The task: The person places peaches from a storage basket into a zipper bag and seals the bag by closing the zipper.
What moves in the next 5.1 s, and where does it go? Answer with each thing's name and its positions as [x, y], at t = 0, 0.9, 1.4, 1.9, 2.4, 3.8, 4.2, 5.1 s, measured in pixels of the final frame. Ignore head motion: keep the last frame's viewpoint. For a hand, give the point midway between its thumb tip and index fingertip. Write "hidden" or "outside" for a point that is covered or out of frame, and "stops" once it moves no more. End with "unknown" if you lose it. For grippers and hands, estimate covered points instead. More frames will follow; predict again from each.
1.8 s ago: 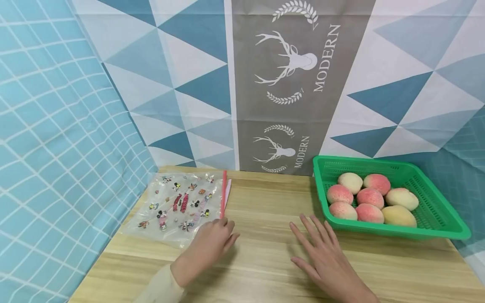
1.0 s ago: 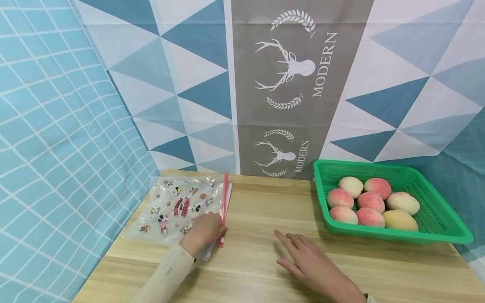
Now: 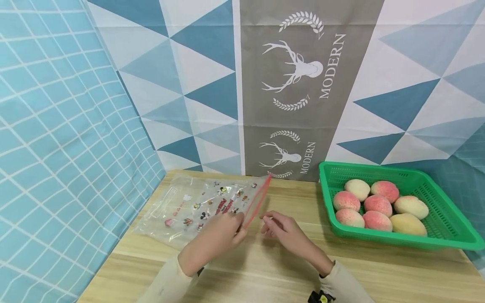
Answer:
clear cartoon-print bag with red zipper: [221, 206] [238, 217] [239, 201] [233, 223] [226, 221] [232, 224] [232, 225] [238, 237]
pink and cream peach: [350, 219] [350, 219] [350, 219] [350, 219] hidden [350, 209] [355, 194] [273, 209]
left hand: [235, 231] [226, 209] [218, 206] [230, 209] [229, 206] [235, 210] [235, 211] [245, 218]
right hand: [258, 223] [266, 231] [271, 228] [269, 225] [331, 194] [347, 206] [352, 192] [278, 203]

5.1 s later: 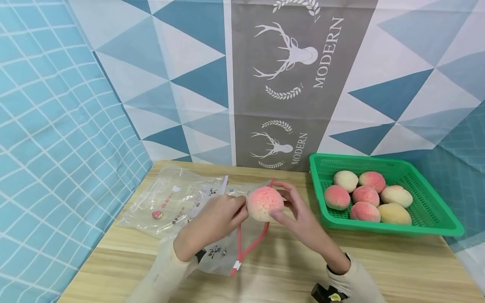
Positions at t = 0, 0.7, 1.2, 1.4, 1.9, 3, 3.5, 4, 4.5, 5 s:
clear cartoon-print bag with red zipper: [229, 233] [231, 221] [237, 227] [236, 225] [239, 218] [243, 217] stops
pink and cream peach: [264, 204] [258, 221] [225, 226] [221, 227] [234, 223] stops
pink peach: [365, 213] [365, 213] [365, 213] [365, 213] [365, 213] [365, 213] [361, 211] [362, 206] [363, 194] [360, 185]
left hand: [236, 212] [233, 206] [228, 202] [224, 198] [221, 197] [229, 200] stops
right hand: [270, 198] [253, 221] [269, 211] [270, 212] [280, 196] [360, 200] [362, 209] [361, 202] [364, 188] [361, 183]

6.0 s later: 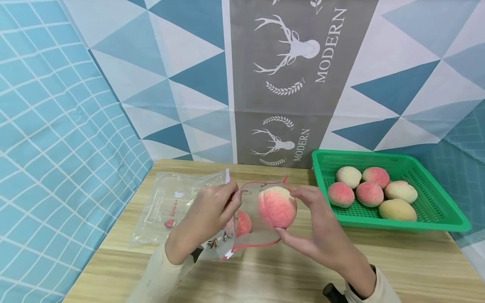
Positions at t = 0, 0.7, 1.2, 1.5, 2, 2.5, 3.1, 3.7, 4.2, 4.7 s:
clear cartoon-print bag with red zipper: [245, 219] [242, 221] [242, 216] [244, 211] [249, 218] [248, 233] [251, 240] [254, 242] [248, 236] [255, 225]
pink and cream peach: [239, 224] [239, 224] [228, 218] [230, 218] [234, 219] [238, 220] stops
pink peach: [277, 207] [275, 221] [253, 212] [256, 207] [255, 215] [254, 235] [254, 235] [254, 235] [254, 235] [261, 222]
left hand: [231, 200] [228, 195] [223, 193] [221, 192] [229, 193] [231, 199] [242, 206] [247, 219] [244, 204] [248, 201]
right hand: [283, 212] [271, 222] [272, 217] [271, 212] [284, 208] [329, 177] [338, 190] [336, 194] [338, 195] [338, 200]

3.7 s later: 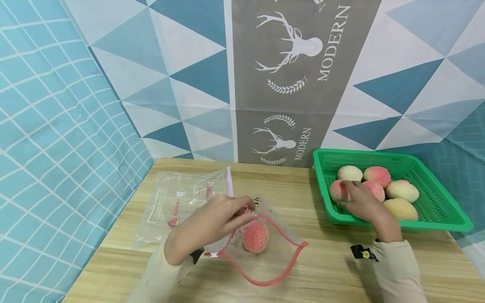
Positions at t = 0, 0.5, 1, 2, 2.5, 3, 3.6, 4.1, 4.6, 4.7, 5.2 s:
clear cartoon-print bag with red zipper: [256, 242] [250, 235] [256, 224] [260, 226] [260, 226] [253, 228] [249, 229] [250, 215] [260, 217] [261, 217] [266, 220]
pink peach: [255, 237] [255, 237] [263, 222] [262, 223] [262, 223] hidden hidden [260, 209] [265, 211] stops
pink peach: [340, 192] [340, 197] [340, 199] [342, 183] [298, 211] [264, 229] [246, 238] [250, 230] [256, 233] stops
left hand: [249, 218] [246, 203] [250, 200] [254, 206] [253, 204] [253, 204] [251, 203] [239, 191] [248, 198] [250, 200] [253, 204]
right hand: [338, 194] [340, 194] [340, 199] [339, 184] [296, 216] [256, 232] [253, 229] [282, 199] [288, 194] [287, 194] [298, 205]

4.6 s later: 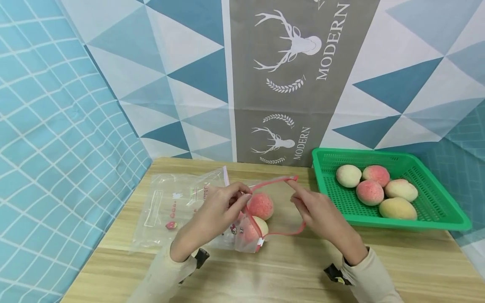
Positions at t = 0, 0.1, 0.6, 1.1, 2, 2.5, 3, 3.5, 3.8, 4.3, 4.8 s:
clear cartoon-print bag with red zipper: [259, 217] [259, 217] [265, 220] stops
yellow peach: [398, 210] [398, 210] [398, 210] [398, 210] [394, 209] [393, 206] [392, 189] [380, 178] [364, 182] [329, 202] [291, 220]
left hand: [247, 199] [248, 201] [252, 205] [258, 210] stops
right hand: [287, 194] [286, 194] [297, 205] [339, 189] [392, 203] [393, 198] [389, 185] [380, 171] [364, 175] [327, 201] [285, 223]

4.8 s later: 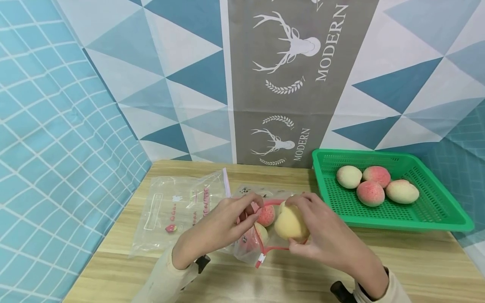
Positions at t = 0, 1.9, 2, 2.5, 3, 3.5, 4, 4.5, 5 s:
clear cartoon-print bag with red zipper: [265, 226] [268, 222] [268, 225] [273, 227] [293, 215] [291, 251] [293, 258] [291, 260] [293, 254]
yellow peach: [292, 222] [276, 225] [276, 228] [291, 235] [297, 222] [295, 267] [309, 279] stops
left hand: [259, 214] [254, 210] [255, 214] [265, 273] [251, 228] [257, 226] [269, 246] unknown

